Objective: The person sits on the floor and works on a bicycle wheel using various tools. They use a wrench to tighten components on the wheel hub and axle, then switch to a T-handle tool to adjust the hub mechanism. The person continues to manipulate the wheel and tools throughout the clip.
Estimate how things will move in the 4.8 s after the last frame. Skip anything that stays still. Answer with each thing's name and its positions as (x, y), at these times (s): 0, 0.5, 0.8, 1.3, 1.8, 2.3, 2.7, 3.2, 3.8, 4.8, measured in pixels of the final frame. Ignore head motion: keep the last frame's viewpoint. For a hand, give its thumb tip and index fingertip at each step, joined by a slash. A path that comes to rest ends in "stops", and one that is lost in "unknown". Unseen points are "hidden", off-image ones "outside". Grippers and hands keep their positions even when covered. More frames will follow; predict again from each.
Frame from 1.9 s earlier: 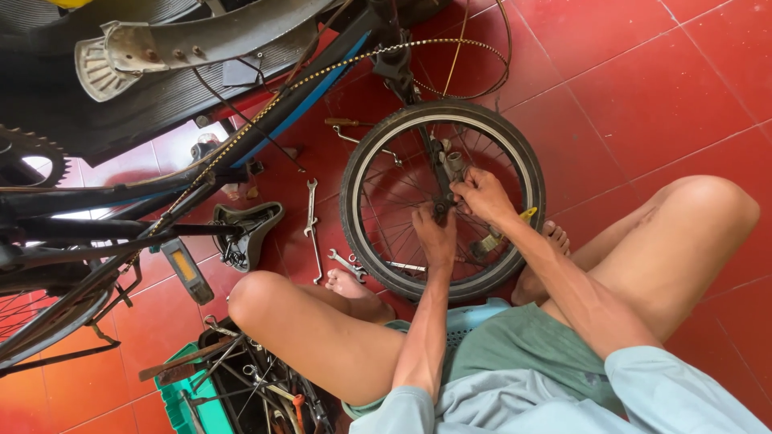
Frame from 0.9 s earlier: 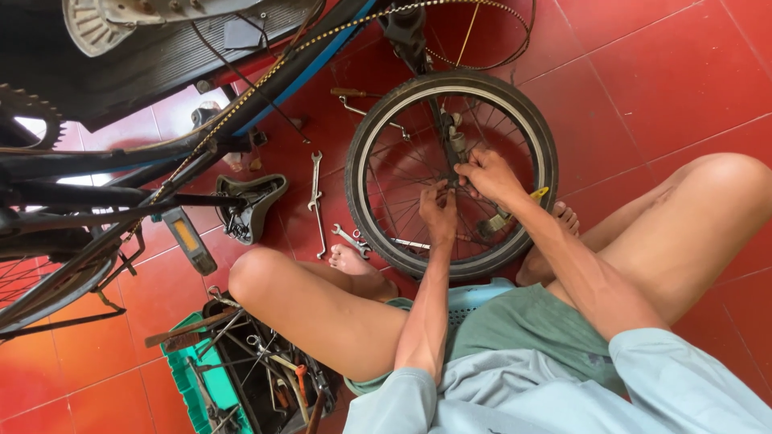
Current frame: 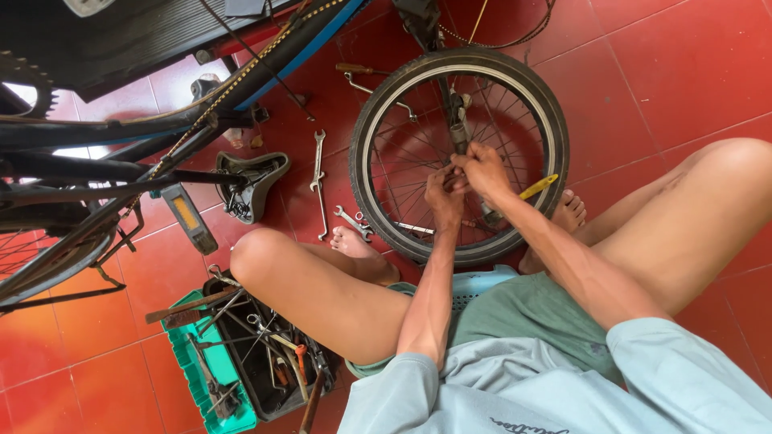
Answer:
Y-shaped socket wrench: (462, 154) (468, 167) (464, 165) (464, 172) (468, 167) (463, 173) (470, 174) (482, 167) (472, 172) (523, 159)
left hand: (460, 180)/(453, 166) (460, 179)/(453, 167) (457, 177)/(453, 171) (456, 176)/(451, 170) (457, 188)/(442, 182) (476, 137)/(460, 153) (465, 158)/(462, 158) (470, 177)/(472, 164) (417, 189)/(406, 178) (434, 172)/(430, 172)
right hand: (453, 158)/(463, 168) (452, 160)/(494, 135) (454, 154)/(457, 156) (467, 166)/(476, 156) (469, 162)/(490, 156) (456, 201)/(464, 223) (448, 185)/(437, 204) (463, 174)/(479, 209) (472, 180)/(465, 170) (498, 153)/(513, 167)

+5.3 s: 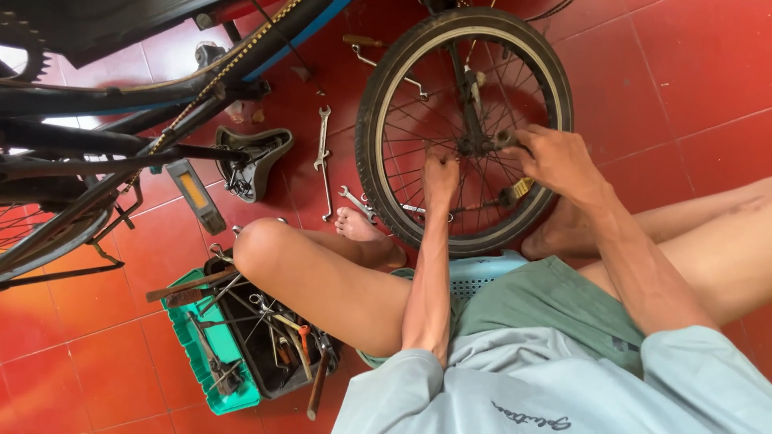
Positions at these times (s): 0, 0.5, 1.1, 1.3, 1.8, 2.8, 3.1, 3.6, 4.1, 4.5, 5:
Y-shaped socket wrench: (516, 143) (539, 140) (551, 133) (539, 147) (524, 144) (472, 142) (480, 141) (486, 146) (471, 168) (485, 127) (498, 152)
left hand: (449, 156)/(435, 145) (451, 157)/(428, 143) (450, 152)/(422, 141) (451, 154)/(429, 140) (451, 154)/(428, 141) (442, 162)/(435, 155) (480, 156)/(471, 171) (458, 161)/(460, 160) (473, 129)/(466, 143) (478, 127)/(477, 142) (470, 170)/(465, 168)
right hand: (506, 151)/(519, 144) (529, 125)/(529, 137) (546, 155)/(532, 147) (526, 159)/(519, 146) (522, 157)/(516, 155) (456, 148)/(473, 172) (462, 142)/(474, 168) (482, 138)/(493, 129) (462, 188)/(467, 206) (495, 120)/(501, 101) (510, 142)/(517, 144)

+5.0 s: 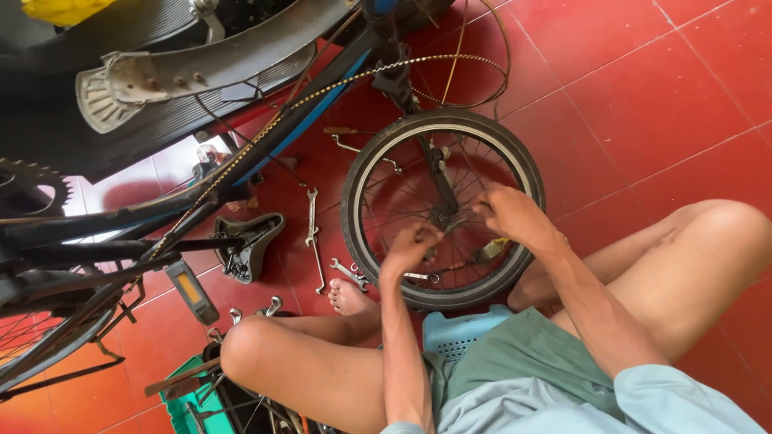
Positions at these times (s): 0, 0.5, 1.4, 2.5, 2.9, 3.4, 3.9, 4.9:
Y-shaped socket wrench: (464, 217) (451, 233) (467, 226) (442, 222) (447, 212) (448, 219) (463, 220) (504, 221)
small spoked bicycle wheel: (444, 211) (444, 211) (444, 211) (444, 211) (442, 208) (444, 210) (444, 210) (411, 225)
left hand: (442, 235)/(439, 233) (462, 211)/(456, 213) (433, 231)/(424, 223) (449, 223)/(439, 228) (427, 212)/(433, 221) (414, 210)/(405, 213) (409, 201)/(415, 206) (404, 236)/(401, 237)
right hand: (472, 208)/(480, 208) (449, 265)/(450, 268) (486, 229)/(486, 223) (432, 241)/(428, 245) (453, 225)/(437, 196) (448, 225)/(447, 216) (452, 230)/(466, 225) (493, 216)/(491, 220)

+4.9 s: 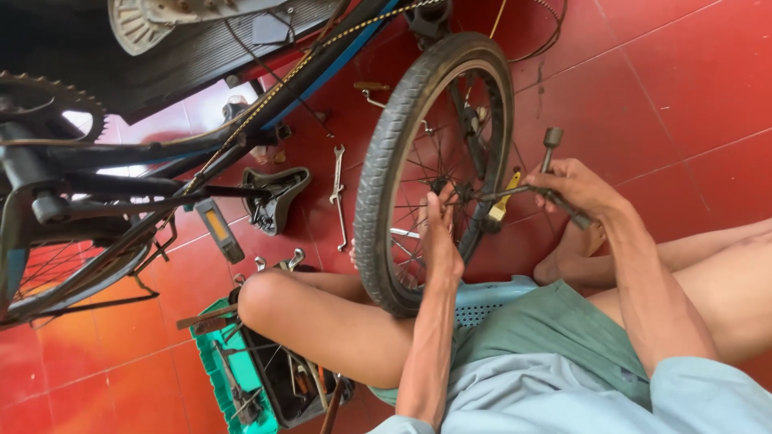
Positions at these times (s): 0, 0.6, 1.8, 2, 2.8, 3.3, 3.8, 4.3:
Y-shaped socket wrench: (539, 184) (531, 199) (490, 174) (488, 170) (488, 170) (492, 167) (493, 167) (486, 170)
small spoked bicycle wheel: (439, 183) (413, 200) (392, 184) stops
left hand: (431, 192)/(427, 196) (408, 223)/(424, 203) (410, 195)/(403, 188) (416, 198)/(398, 190) (457, 177)/(460, 164) (458, 177)/(459, 173) (461, 171)/(460, 160) (464, 171)/(462, 168)
right hand: (528, 178)/(525, 183) (520, 196)/(516, 202) (479, 166)/(477, 176) (477, 168)/(475, 169) (473, 167)/(481, 168) (508, 163)/(508, 161) (489, 150)/(494, 177) (476, 188)/(476, 160)

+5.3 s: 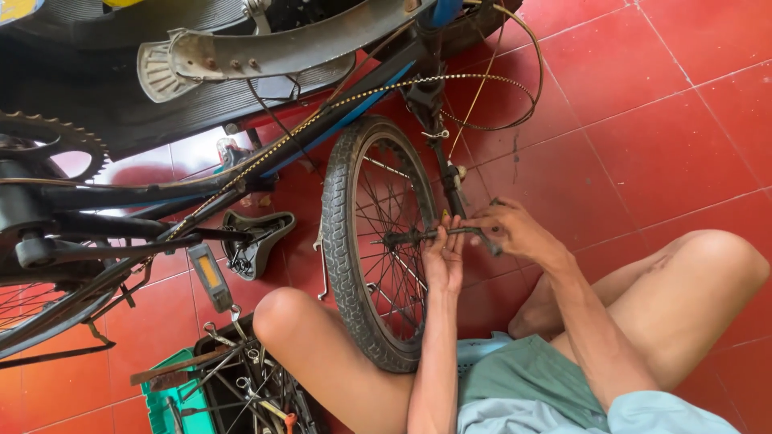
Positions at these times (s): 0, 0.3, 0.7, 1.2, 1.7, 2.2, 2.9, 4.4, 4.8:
Y-shaped socket wrench: (480, 229) (478, 226) (477, 226) (477, 228) (477, 227) (476, 226) (518, 199) (476, 229) (474, 226)
left hand: (440, 228)/(439, 221) (419, 233)/(426, 224) (419, 233)/(424, 225) (424, 232)/(429, 224) (424, 233)/(428, 226) (432, 236)/(431, 226) (433, 240)/(435, 230) (425, 233)/(430, 223) (427, 235)/(430, 225)
right hand: (474, 239)/(464, 224) (469, 224)/(494, 240) (467, 225)/(481, 227) (472, 216)/(481, 215) (471, 222)/(483, 212) (477, 212)/(489, 221) (511, 181)/(515, 211) (462, 221)/(472, 225) (475, 226)/(477, 207)

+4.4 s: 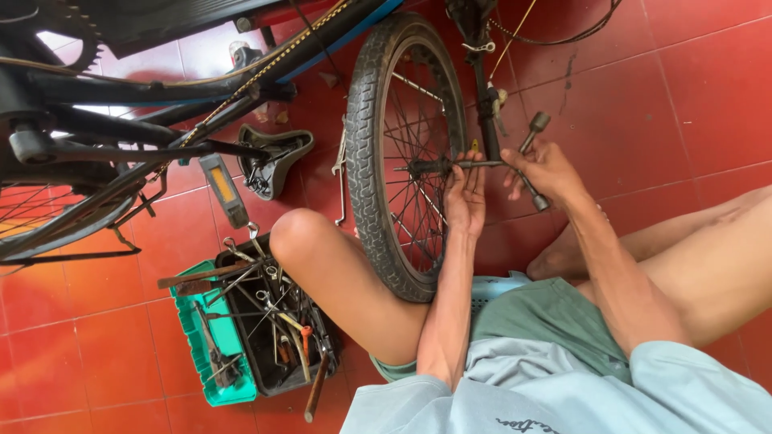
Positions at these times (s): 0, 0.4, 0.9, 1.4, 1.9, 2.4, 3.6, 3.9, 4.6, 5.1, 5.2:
right hand: (502, 153)/(512, 159) (515, 159)/(521, 138) (513, 147)/(509, 159) (525, 174)/(510, 158) (505, 155)/(521, 174) (539, 156)/(531, 136) (517, 186)/(510, 173) (503, 153)/(510, 186) (525, 182)/(515, 159) (507, 152)/(523, 187) (509, 149)/(518, 175)

